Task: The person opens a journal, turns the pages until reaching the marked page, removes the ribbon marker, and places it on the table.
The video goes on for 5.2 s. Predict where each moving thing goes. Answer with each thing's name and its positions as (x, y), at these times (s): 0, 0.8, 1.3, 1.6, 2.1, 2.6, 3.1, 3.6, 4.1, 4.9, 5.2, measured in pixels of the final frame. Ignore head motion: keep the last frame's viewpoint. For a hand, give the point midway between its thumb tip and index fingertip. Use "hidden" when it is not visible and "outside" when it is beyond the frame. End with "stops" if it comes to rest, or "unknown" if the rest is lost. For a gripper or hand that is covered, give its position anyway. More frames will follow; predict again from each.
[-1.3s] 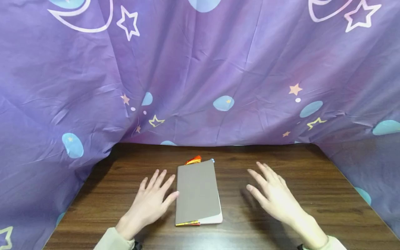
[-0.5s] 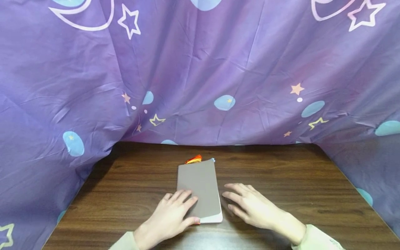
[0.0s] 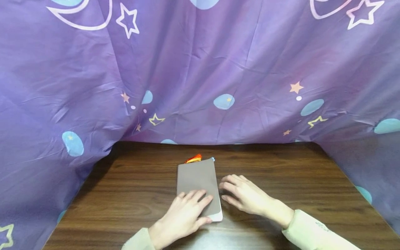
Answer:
gray-covered journal: (199, 187) (197, 186) (198, 189) (199, 190) (197, 190) (189, 190) (183, 190) (180, 190) stops
left hand: (217, 206) (210, 199) (203, 191) (203, 192) (190, 191) (175, 191) (172, 186) (172, 176) stops
right hand: (226, 191) (216, 179) (213, 179) (216, 182) (219, 188) (211, 199) (211, 205) (212, 207) (211, 205) stops

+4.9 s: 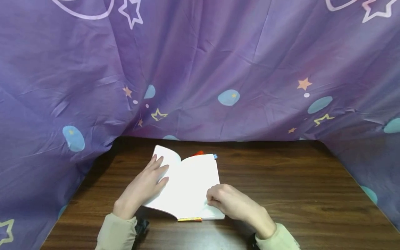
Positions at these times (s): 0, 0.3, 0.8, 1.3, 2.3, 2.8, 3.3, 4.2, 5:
gray-covered journal: (182, 187) (182, 187) (181, 188) (181, 186) (186, 180) (184, 182) (182, 185) stops
left hand: (175, 170) (175, 170) (174, 169) (174, 159) (179, 170) (176, 178) (172, 176) stops
right hand: (216, 201) (214, 201) (204, 184) (190, 176) (171, 192) (174, 200) (192, 200) (205, 204) (208, 200)

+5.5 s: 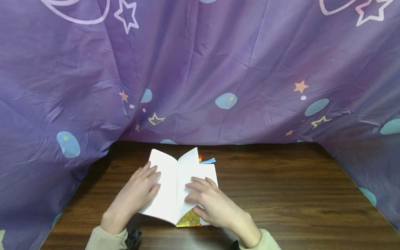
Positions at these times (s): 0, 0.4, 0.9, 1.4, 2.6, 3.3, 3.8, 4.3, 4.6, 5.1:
yellow bookmark with red tassel: (189, 219) (189, 219) (189, 219) (189, 219) (189, 219) (187, 195) (187, 195) (194, 191) (203, 188) (221, 183)
left hand: (167, 177) (167, 175) (170, 168) (176, 183) (164, 189) stops
right hand: (197, 203) (181, 190) (167, 196) (165, 206) (202, 176) (201, 181) (202, 184) (208, 179) (215, 175) (231, 170)

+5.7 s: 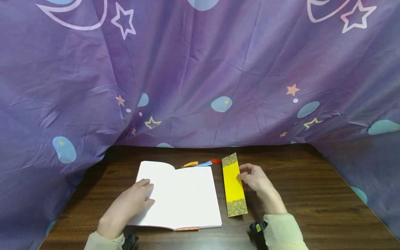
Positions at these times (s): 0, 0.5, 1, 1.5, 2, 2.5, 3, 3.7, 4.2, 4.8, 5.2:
yellow bookmark with red tassel: (234, 185) (232, 194) stops
right hand: (242, 172) (243, 181) (243, 184) (243, 183) (237, 179) (222, 185) (210, 205) (209, 215) (209, 218) (212, 205) (203, 191)

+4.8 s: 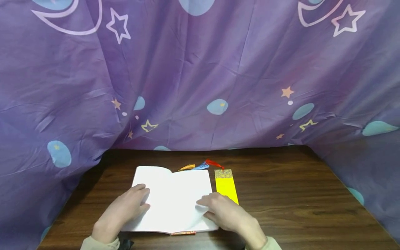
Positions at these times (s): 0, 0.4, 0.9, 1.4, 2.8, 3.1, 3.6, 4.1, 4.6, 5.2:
left hand: (157, 197) (157, 197) (157, 196) (156, 193) (166, 193) (163, 201) stops
right hand: (208, 208) (199, 193) (195, 181) (177, 185) (159, 217) (159, 225) (187, 216) (203, 211) (208, 217) (214, 213)

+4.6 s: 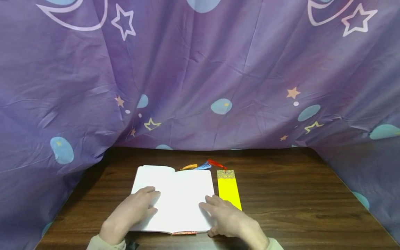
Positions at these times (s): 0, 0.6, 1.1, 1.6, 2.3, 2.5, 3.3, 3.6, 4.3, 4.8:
left hand: (165, 202) (165, 201) (165, 200) (165, 201) (165, 199) (165, 198) (157, 187) (155, 179) (164, 191) (162, 194)
right hand: (209, 218) (216, 214) (204, 207) (208, 208) (196, 183) (188, 184) (169, 206) (167, 210) (173, 224) (194, 222)

